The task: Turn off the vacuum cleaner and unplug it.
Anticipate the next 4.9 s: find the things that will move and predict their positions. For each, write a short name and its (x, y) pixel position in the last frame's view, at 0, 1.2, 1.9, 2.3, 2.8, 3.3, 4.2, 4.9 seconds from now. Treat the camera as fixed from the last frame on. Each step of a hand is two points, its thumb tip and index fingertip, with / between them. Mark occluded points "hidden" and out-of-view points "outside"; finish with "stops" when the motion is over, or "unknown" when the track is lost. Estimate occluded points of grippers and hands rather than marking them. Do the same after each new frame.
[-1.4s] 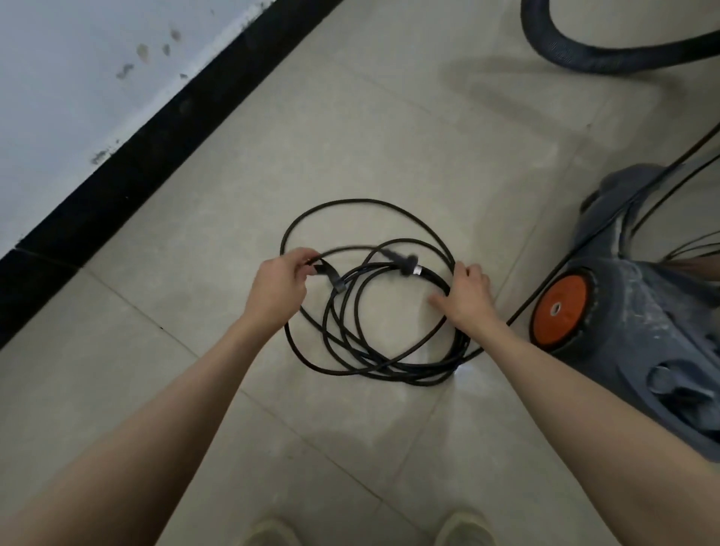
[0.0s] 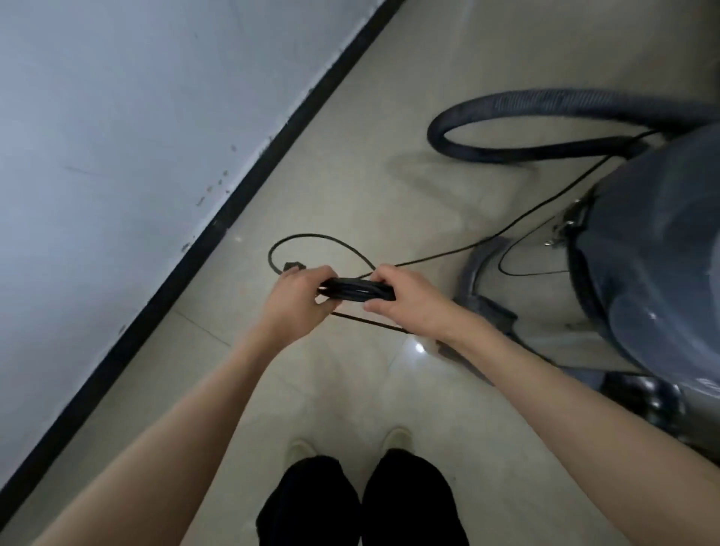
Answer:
black coiled power cord: (354, 289) outside outside outside outside outside outside outside
gray canister vacuum cleaner with hose: (630, 281) (630, 281) (631, 300) (633, 298) (602, 420) outside outside outside
left hand: (337, 295)/(334, 282) outside outside outside outside outside outside outside
right hand: (360, 301)/(365, 292) outside outside outside outside outside outside outside

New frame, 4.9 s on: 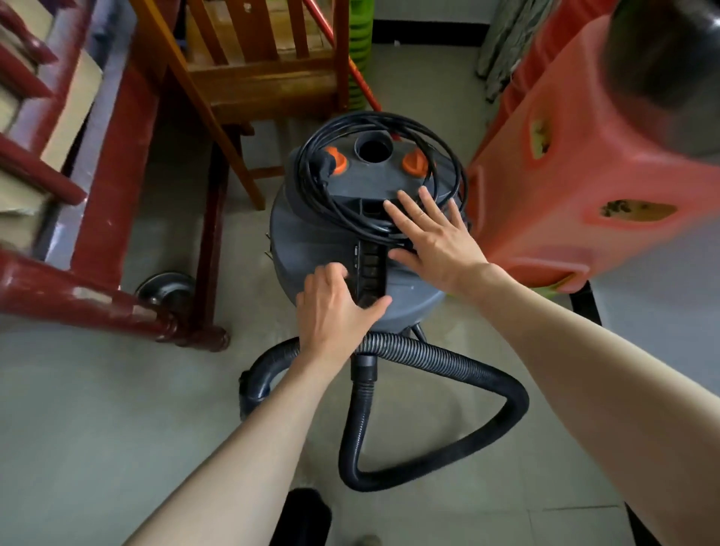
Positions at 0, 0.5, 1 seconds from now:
black coiled power cord: (380, 180) (379, 122) (381, 81)
gray canister vacuum cleaner with hose: (366, 231) (370, 174) (372, 134)
left hand: (387, 299)/(344, 276) (373, 158)/(359, 117) (373, 122)/(363, 97)
right hand: (389, 248)/(388, 196) (389, 192)/(389, 144) (396, 145)/(393, 102)

